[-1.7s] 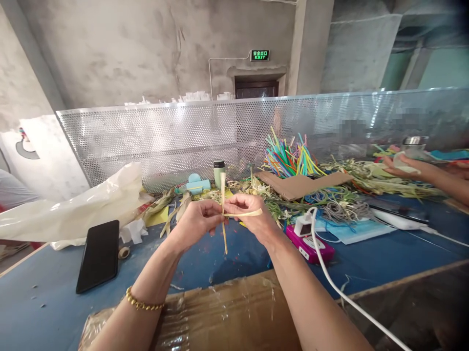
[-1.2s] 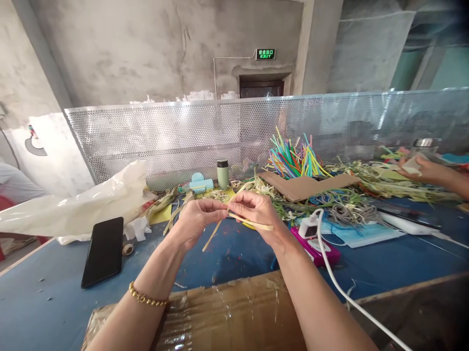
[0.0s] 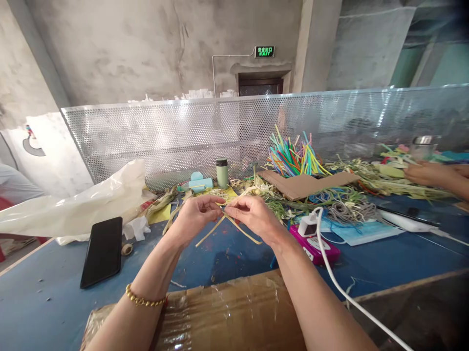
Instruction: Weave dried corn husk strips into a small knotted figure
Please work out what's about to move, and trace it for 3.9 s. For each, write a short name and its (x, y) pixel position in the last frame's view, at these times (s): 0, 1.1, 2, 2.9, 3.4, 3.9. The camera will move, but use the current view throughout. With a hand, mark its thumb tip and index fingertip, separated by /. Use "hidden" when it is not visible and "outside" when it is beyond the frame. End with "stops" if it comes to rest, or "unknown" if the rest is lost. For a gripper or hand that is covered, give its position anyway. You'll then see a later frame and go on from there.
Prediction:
woven corn husk strips: (224, 212) (231, 199) (233, 207) (234, 205) (231, 207) (230, 208)
left hand: (225, 213)/(227, 204) (236, 201)/(235, 200) (240, 212)/(239, 213) (237, 209)/(234, 211) (238, 209)/(237, 210) (239, 212)/(237, 215)
right hand: (224, 209)/(228, 216) (233, 194)/(233, 199) (232, 196)/(233, 204) (234, 195)/(238, 205) (232, 197)/(236, 205) (230, 201)/(235, 208)

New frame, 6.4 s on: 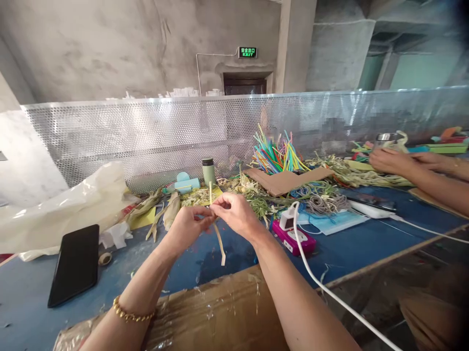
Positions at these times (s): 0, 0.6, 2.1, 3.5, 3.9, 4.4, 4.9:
woven corn husk strips: (212, 212) (211, 211) (209, 216) (207, 220) (208, 221) (209, 218) (207, 216)
left hand: (217, 218)/(216, 222) (212, 215)/(213, 221) (214, 214)/(211, 219) (212, 221)/(209, 222) (212, 221)/(208, 222) (218, 213)/(212, 217) (215, 211)/(210, 211)
right hand: (212, 208)/(212, 211) (212, 210)/(214, 211) (211, 209)/(212, 201) (212, 200)/(217, 203) (212, 196)/(220, 199) (211, 199)/(216, 199) (207, 200)/(213, 203)

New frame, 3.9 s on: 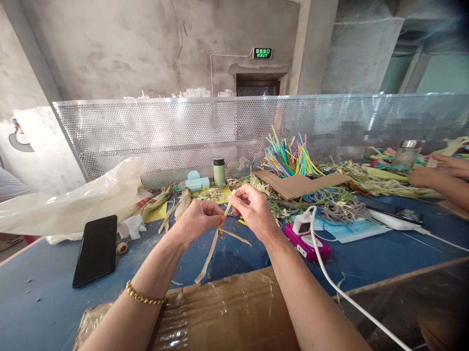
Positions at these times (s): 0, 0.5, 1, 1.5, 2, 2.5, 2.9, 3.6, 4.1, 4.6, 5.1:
left hand: (228, 220)/(223, 221) (234, 212)/(228, 216) (231, 210)/(225, 210) (229, 214)/(224, 214) (230, 221)/(228, 222) (228, 220)/(226, 220) (227, 226)/(224, 230) (230, 223)/(230, 220) (232, 219)/(229, 220) (217, 209)/(215, 212) (225, 215)/(223, 214)
right hand: (228, 196)/(235, 199) (227, 199)/(232, 199) (223, 199)/(229, 202) (227, 198)/(234, 204) (230, 196)/(235, 199) (231, 194)/(236, 198) (227, 198)/(232, 202) (229, 195)/(236, 199) (228, 194)/(234, 199) (219, 206)/(221, 210) (228, 200)/(228, 202)

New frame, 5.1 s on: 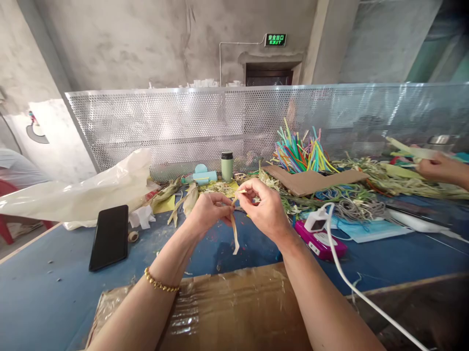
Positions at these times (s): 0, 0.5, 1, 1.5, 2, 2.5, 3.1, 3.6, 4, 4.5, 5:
woven corn husk strips: (233, 207) (236, 209) (234, 207) (234, 210) (236, 212) (233, 209) (232, 208) (231, 208) (228, 205) (229, 196) (233, 196)
left hand: (235, 209)/(234, 208) (241, 209)/(239, 213) (237, 212)/(236, 215) (238, 213)/(235, 216) (242, 213)/(235, 218) (238, 210)/(233, 212) (232, 208)/(235, 208) (235, 209)/(234, 207) (231, 202)/(230, 201) (234, 195)/(229, 192) (240, 199)/(236, 197)
right hand: (239, 195)/(239, 196) (240, 194)/(240, 195) (234, 201)/(236, 203) (233, 201)/(236, 203) (234, 197)/(238, 201) (236, 199)/(233, 207) (235, 201)/(231, 209) (238, 200)/(230, 206) (245, 193)/(239, 195) (235, 197)/(233, 199) (237, 201)/(236, 205)

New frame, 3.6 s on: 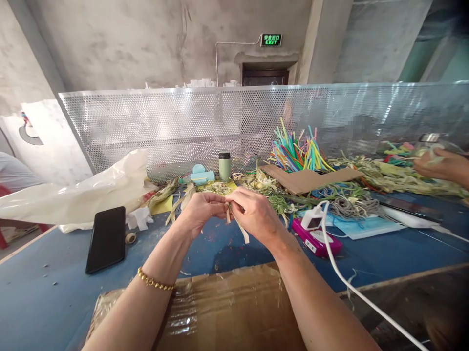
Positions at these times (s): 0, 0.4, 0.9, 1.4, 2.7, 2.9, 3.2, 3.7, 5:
woven corn husk strips: (228, 208) (225, 205) (226, 196) (230, 195) (217, 197) (218, 198) (218, 198) (220, 200) (226, 195)
left hand: (232, 209)/(231, 206) (228, 202)/(227, 201) (231, 194)/(226, 192) (237, 198)/(233, 197) (221, 198)/(211, 199) (221, 199)/(210, 199) (222, 198)/(211, 199) (223, 201)/(212, 200) (231, 194)/(222, 195)
right hand: (235, 200)/(227, 205) (242, 192)/(236, 195) (232, 197)/(230, 199) (234, 200)/(233, 204) (218, 205)/(217, 211) (219, 204)/(216, 210) (219, 204)/(222, 211) (224, 206)/(221, 211) (224, 200)/(225, 205)

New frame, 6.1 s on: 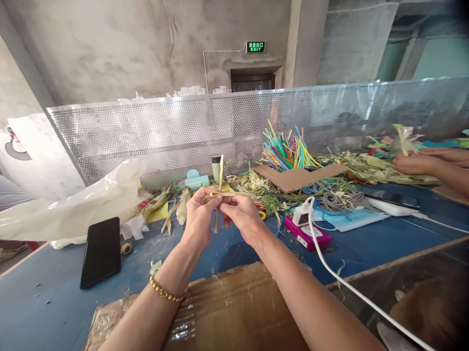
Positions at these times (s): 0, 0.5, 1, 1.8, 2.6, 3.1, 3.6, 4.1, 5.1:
woven corn husk strips: (219, 197) (219, 196) (219, 197) (219, 198) (211, 199) (224, 199) (229, 201) (231, 201) (218, 201)
left hand: (227, 195)/(219, 197) (227, 195)/(218, 196) (227, 196)/(219, 196) (226, 196)/(218, 195) (218, 198)/(210, 196) (225, 204)/(218, 204) (227, 207)/(222, 209) (234, 207)/(226, 212) (220, 199)/(214, 205)
right hand: (218, 206)/(221, 210) (217, 206)/(220, 210) (216, 206)/(220, 210) (216, 212)/(221, 217) (212, 212)/(209, 209) (224, 194)/(227, 202) (232, 191)/(235, 198) (234, 195)/(235, 198) (220, 204)/(221, 211)

